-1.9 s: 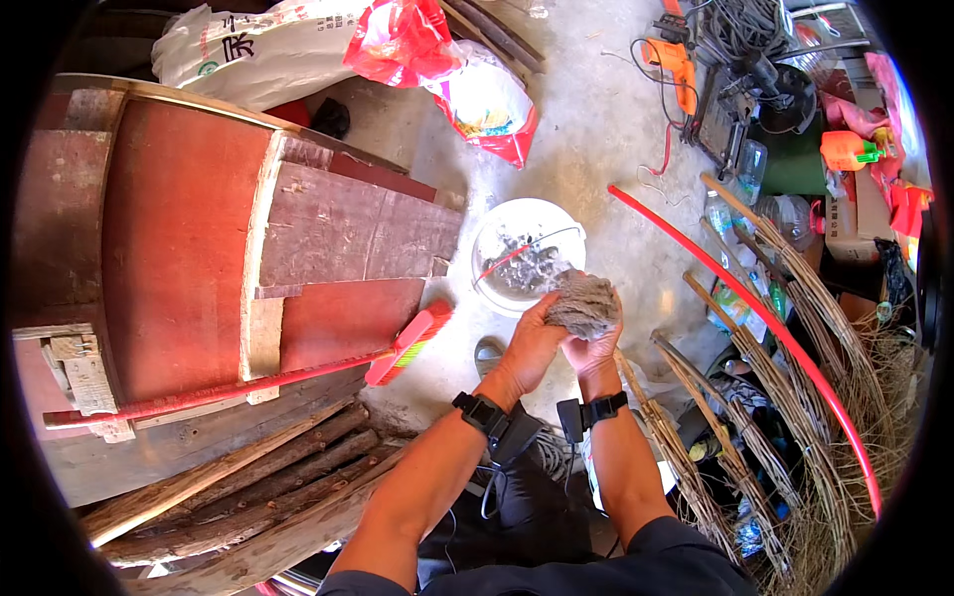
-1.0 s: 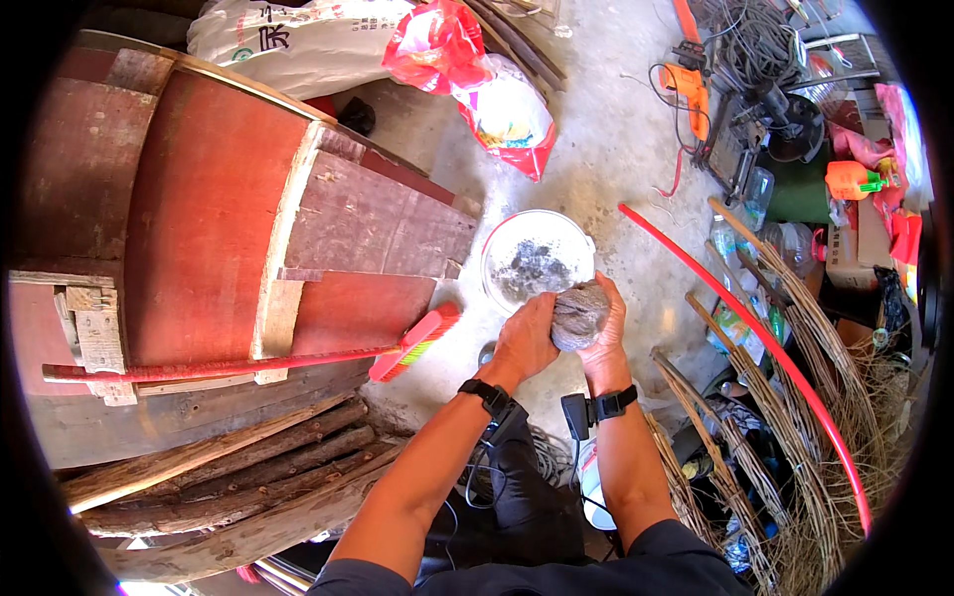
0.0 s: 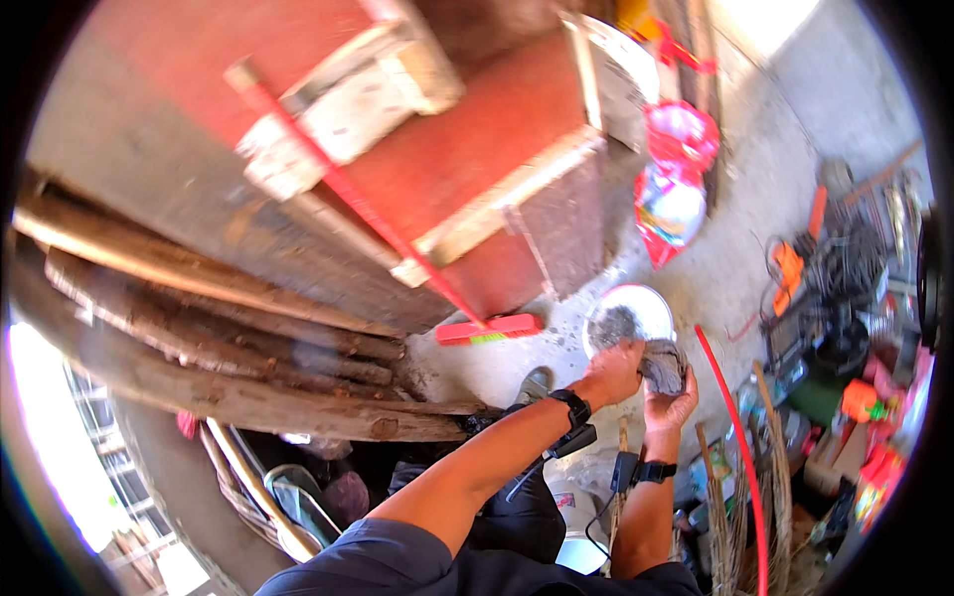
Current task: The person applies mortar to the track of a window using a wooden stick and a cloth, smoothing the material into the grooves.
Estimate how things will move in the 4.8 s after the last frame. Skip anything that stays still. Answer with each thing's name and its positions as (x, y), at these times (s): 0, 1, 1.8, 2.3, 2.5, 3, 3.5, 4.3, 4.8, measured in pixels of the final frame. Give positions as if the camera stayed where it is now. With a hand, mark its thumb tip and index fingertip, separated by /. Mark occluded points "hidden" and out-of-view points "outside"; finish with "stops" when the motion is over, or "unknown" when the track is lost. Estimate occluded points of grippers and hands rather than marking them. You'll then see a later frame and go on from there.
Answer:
gray cloth rag: (663, 367) (137, 470) (175, 518) (174, 518) (173, 520) (173, 519) (176, 516) (178, 517) (177, 527)
left hand: (635, 377)/(639, 345) (152, 494)/(138, 487) (195, 542)/(185, 531) (193, 540)/(184, 529) (192, 540)/(183, 530) (192, 542)/(182, 532) (194, 543)/(184, 533) (195, 541)/(187, 534) (199, 549)/(194, 547)
right hand: (692, 367)/(680, 351) (119, 439)/(125, 439) (194, 481)/(187, 479) (279, 517)/(282, 518) (307, 540)/(309, 540) (336, 545)/(341, 542) (243, 522)/(243, 520) (203, 511)/(198, 507) (241, 522)/(238, 517)

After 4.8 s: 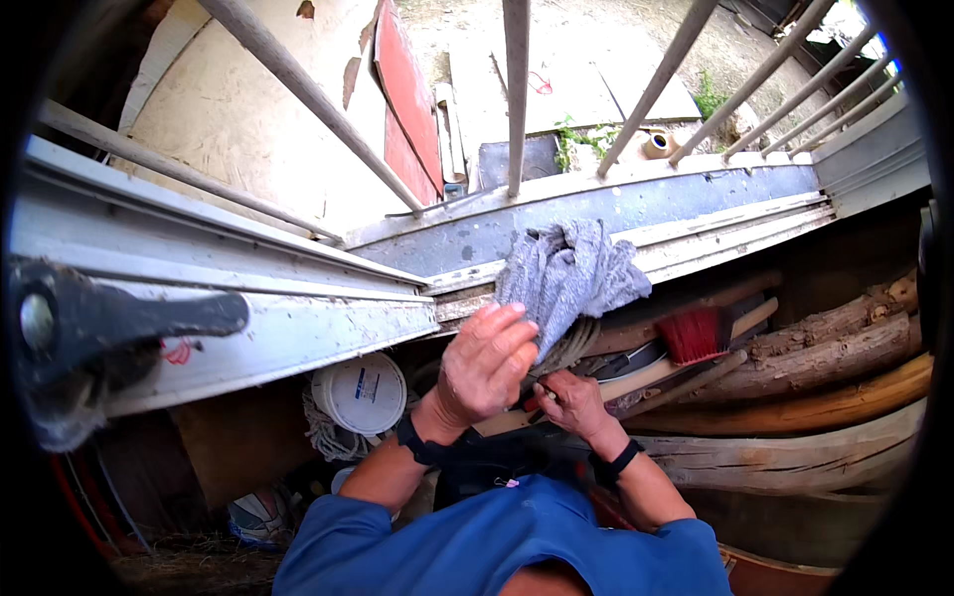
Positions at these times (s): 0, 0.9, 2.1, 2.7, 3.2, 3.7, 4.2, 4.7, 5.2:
gray cloth rag: (566, 276) (529, 272) (561, 248) (535, 246) (520, 243) (528, 256) (517, 258) (520, 256) (527, 252)
thin flat wooden stick: hidden (559, 295) (656, 273) (518, 266) (559, 297) (606, 235) (587, 292) (608, 265) (582, 298)
left hand: (517, 349)/(528, 348) (481, 371)/(494, 362) (568, 333)/(580, 305) (473, 365)/(477, 337) (479, 380)/(477, 355) (493, 374)/(492, 351) (491, 373)/(490, 351) (491, 373)/(490, 351) (502, 376)/(503, 355)
right hand: (536, 388)/(545, 388) (545, 280)/(529, 290) (600, 269)/(606, 271) (457, 295)/(454, 293) (497, 312)/(487, 308) (539, 274)/(534, 271) (518, 307)/(510, 299) (541, 289)/(532, 288) (511, 321)/(501, 317)

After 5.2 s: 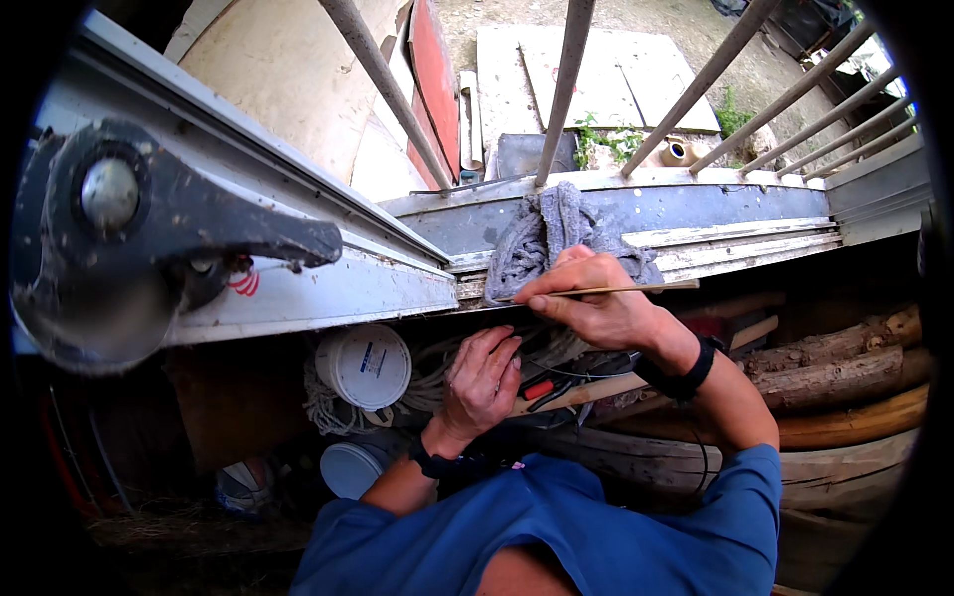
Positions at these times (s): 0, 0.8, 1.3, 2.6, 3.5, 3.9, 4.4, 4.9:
gray cloth rag: (555, 241) (550, 244) (576, 243) (630, 260) (628, 268) (682, 262) (780, 252) (653, 245)
thin flat wooden stick: (602, 291) (637, 269) (682, 270) (760, 331) (769, 376) (824, 412) (848, 419) (842, 405)
left hand: (513, 361)/(517, 340) (514, 363)/(519, 343) (532, 356)/(539, 338) (580, 270)/(588, 253) (607, 260)/(617, 236) (669, 242)/(680, 226) (773, 234)/(776, 226) (572, 259)/(587, 246)
right hand: (532, 306)/(523, 301) (570, 282)/(567, 285) (627, 275)/(622, 279) (734, 302)/(723, 294) (749, 350)/(749, 341) (815, 379)/(815, 370) (849, 384)/(848, 371) (844, 366)/(844, 355)

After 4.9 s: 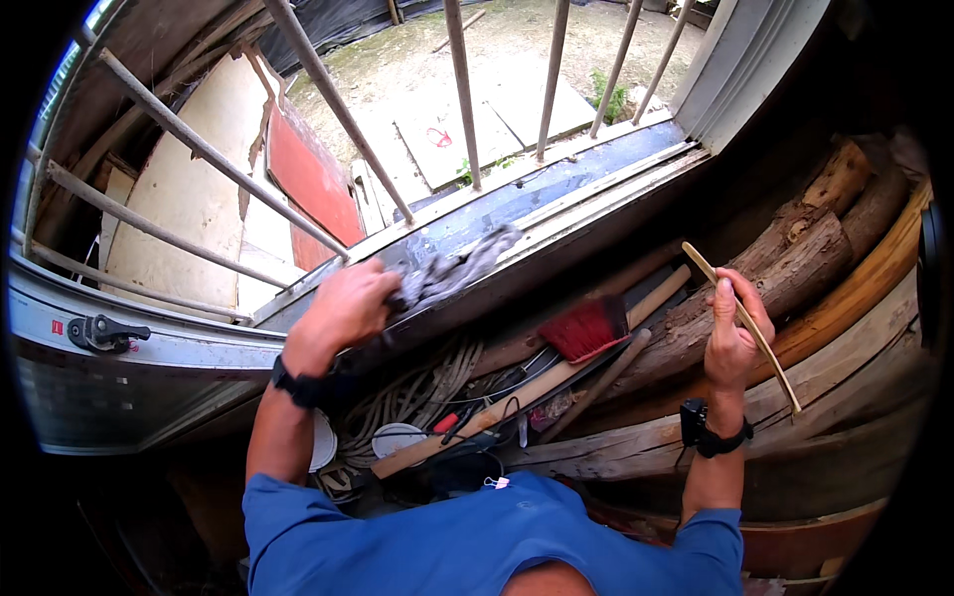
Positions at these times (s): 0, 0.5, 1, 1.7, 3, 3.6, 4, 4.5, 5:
gray cloth rag: (452, 268) (463, 263) (554, 220) (582, 199) (451, 269) (413, 285) (407, 289) (418, 290) (424, 282)
thin flat wooden stick: (748, 323) (824, 320) (837, 320) (803, 310) (477, 296) (421, 334) (398, 350) (364, 371) (379, 349)
left hand: (379, 308)/(390, 293) (427, 302)/(440, 284) (533, 251)/(534, 238) (521, 245)/(543, 237) (343, 332)/(354, 334) (335, 390)/(343, 367) (332, 406)/(338, 378) (320, 398)/(313, 372) (327, 388)/(321, 364)
right hand: (725, 281)/(720, 270) (803, 282)/(798, 260) (843, 316)/(836, 283) (780, 271)/(773, 253) (420, 299)/(419, 295) (370, 341)/(363, 335) (356, 355)/(346, 350) (327, 372)/(322, 370) (340, 359)/(339, 358)

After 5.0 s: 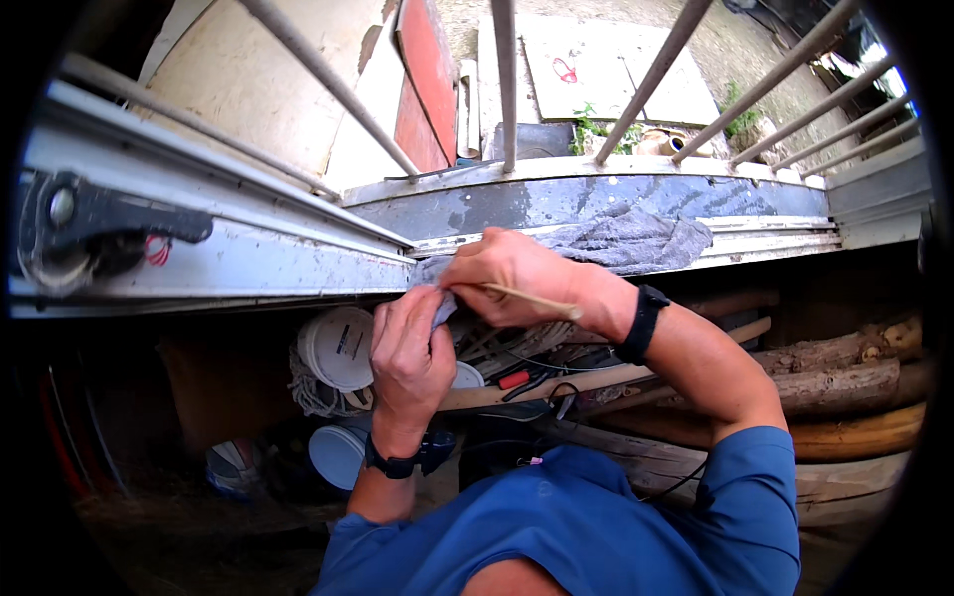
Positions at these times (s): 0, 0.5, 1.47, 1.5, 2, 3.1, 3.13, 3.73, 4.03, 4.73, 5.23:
gray cloth rag: (611, 243) (619, 237) (604, 237) (616, 235) (628, 238) (770, 216) (771, 219) (777, 224) (786, 223) (796, 215) (788, 222)
thin flat wooden stick: (522, 297) (728, 279) (712, 321) (722, 322) (586, 347) (806, 278) (797, 285) (807, 270) (828, 267) (805, 244) (800, 249)
left hand: (432, 322)/(439, 292) (611, 310)/(618, 282) (597, 310)/(605, 276) (609, 307)/(617, 276) (480, 305)/(486, 279) (742, 270)/(749, 256) (733, 267)/(741, 251) (771, 279)/(778, 242) (691, 252)/(696, 219) (689, 245)/(681, 218) (685, 245)/(681, 219)
right hand: (465, 292)/(463, 290) (641, 275)/(632, 274) (646, 297)/(623, 281) (656, 298)/(634, 281) (533, 318)/(525, 304) (770, 264)/(768, 258) (761, 268)/(759, 261) (808, 256)/(809, 254) (831, 250)/(832, 252) (806, 244)/(806, 249) (811, 250)/(810, 251)

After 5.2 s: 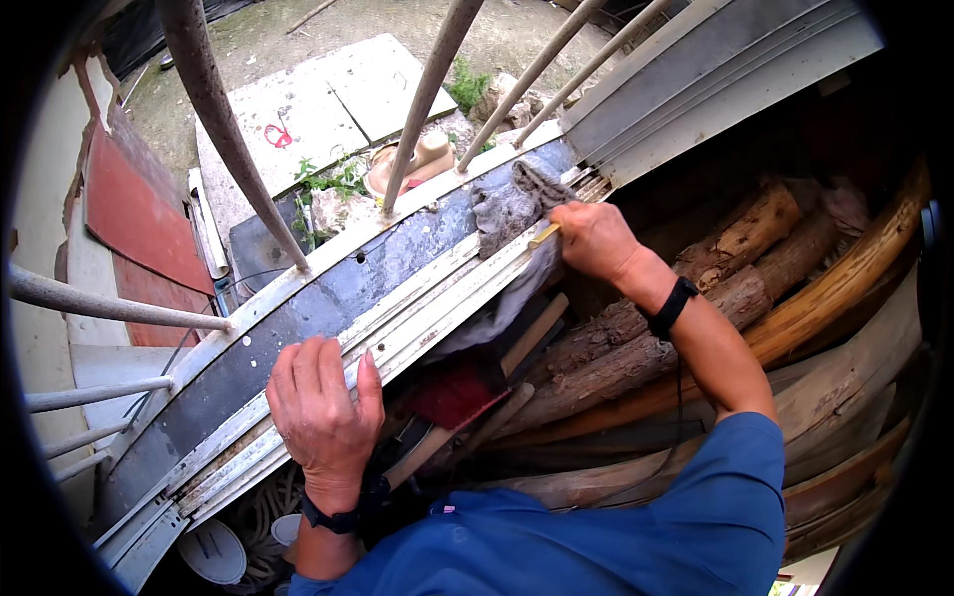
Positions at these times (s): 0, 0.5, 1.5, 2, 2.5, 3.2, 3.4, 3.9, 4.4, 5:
gray cloth rag: (516, 212) (533, 197) (525, 199) (531, 198) (531, 195) (542, 192) (536, 192) (516, 255) (504, 281) (453, 313)
thin flat wooden stick: (546, 234) (583, 198) (571, 222) (601, 186) (601, 206) (616, 255) (592, 276) (542, 437) (673, 415) (750, 341)
left hand: (357, 361)/(330, 342) (362, 359)/(335, 340) (354, 360)/(333, 341) (350, 365)/(330, 347) (354, 366)/(334, 348) (355, 364)/(335, 346) (355, 362)/(337, 348) (437, 299)/(427, 234) (486, 233)/(476, 212) (627, 325)/(609, 313)
right hand: (563, 226)/(562, 227) (576, 199)/(579, 204) (561, 214)/(560, 212) (606, 185)/(599, 185) (609, 190)/(604, 190) (615, 196)/(610, 179) (597, 207)/(589, 185) (533, 349)/(520, 330) (616, 358)/(615, 346) (710, 311)/(693, 293)

